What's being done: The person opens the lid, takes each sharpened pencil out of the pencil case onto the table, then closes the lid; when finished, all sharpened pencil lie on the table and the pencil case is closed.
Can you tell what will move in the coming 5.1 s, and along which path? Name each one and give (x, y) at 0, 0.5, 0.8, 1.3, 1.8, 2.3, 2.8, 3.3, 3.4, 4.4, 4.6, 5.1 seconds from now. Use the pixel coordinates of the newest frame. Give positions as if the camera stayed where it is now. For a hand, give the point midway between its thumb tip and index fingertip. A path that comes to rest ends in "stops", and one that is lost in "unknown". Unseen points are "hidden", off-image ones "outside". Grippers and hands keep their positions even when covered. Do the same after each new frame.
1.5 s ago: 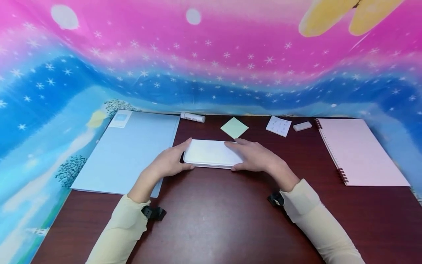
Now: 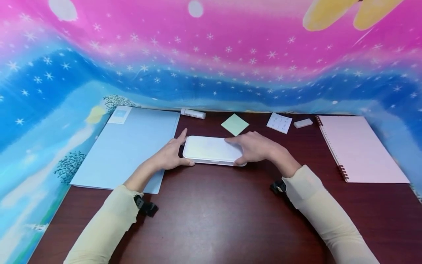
white pencil case: (214, 150) (214, 150) (216, 144) (217, 141) stops
white patterned pencil: hidden (218, 151) (218, 151) (218, 151) (218, 151) (218, 151) (218, 151) (218, 150) (218, 150) (240, 140) (253, 139) (273, 144)
right hand: (225, 151) (228, 139) (231, 122) (237, 113) (234, 126) (232, 127) (231, 125) (225, 149) (225, 150) (249, 141) (264, 141) (284, 146)

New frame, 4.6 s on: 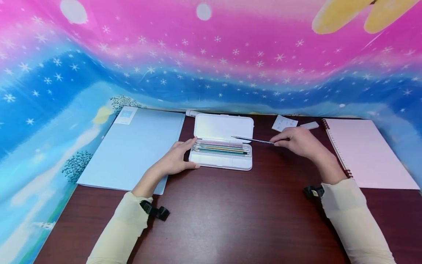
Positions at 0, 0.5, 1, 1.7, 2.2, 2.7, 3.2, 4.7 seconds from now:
white patterned pencil: (258, 141) (279, 146) (278, 150) (278, 150) (280, 150) stops
teal striped pencil: hidden hidden hidden hidden hidden (222, 149) (223, 150) (279, 149)
right hand: (270, 143) (290, 148) (288, 150) (287, 150) (254, 146) (232, 153) (232, 154) (293, 148)

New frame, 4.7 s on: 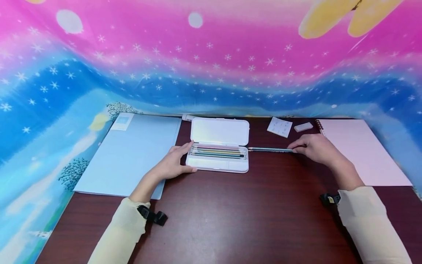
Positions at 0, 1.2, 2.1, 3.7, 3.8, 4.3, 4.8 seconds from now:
green pencil: (219, 154) (219, 154) (219, 154) (218, 151) (223, 150) (266, 147) (280, 153)
right hand: (288, 149) (284, 150) (245, 146) (234, 154) (241, 150) (275, 149) (292, 154)

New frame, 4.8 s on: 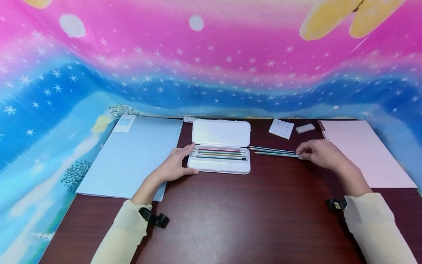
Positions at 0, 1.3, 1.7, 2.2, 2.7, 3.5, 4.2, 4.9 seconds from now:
dark green pencil: (222, 157) (222, 157) (222, 157) (222, 157) (221, 156) (248, 153) (277, 154) (277, 156)
right hand: (294, 156) (258, 148) (232, 156) (231, 160) (232, 158) (262, 153) (291, 156) (290, 157)

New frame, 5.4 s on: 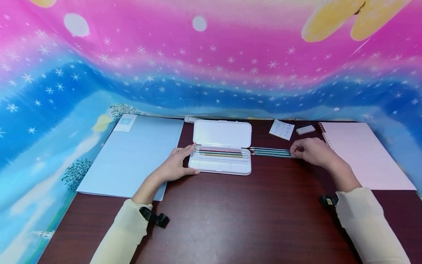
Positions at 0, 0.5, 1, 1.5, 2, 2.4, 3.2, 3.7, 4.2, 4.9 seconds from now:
yellow pencil: (224, 155) (224, 155) (223, 158) (222, 152) (243, 149) (265, 151) (277, 157) stops
right hand: (288, 154) (254, 148) (231, 160) (233, 156) (255, 151) (274, 153) (285, 159) (278, 153) (248, 146) (228, 161)

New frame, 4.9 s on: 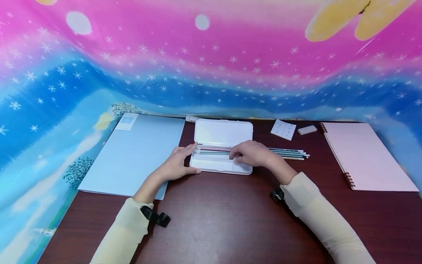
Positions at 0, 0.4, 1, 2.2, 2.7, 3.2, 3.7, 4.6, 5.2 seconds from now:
yellow pencil: (222, 158) (222, 152) (242, 149) (282, 158) stops
light blue pencil: (222, 153) (222, 153) (222, 153) (222, 153) (222, 153) (222, 153) (223, 154) (228, 152) (257, 149)
right hand: (229, 160) (232, 156) (258, 150) (290, 160) (289, 158) (265, 151) (235, 154) (241, 151) (273, 150)

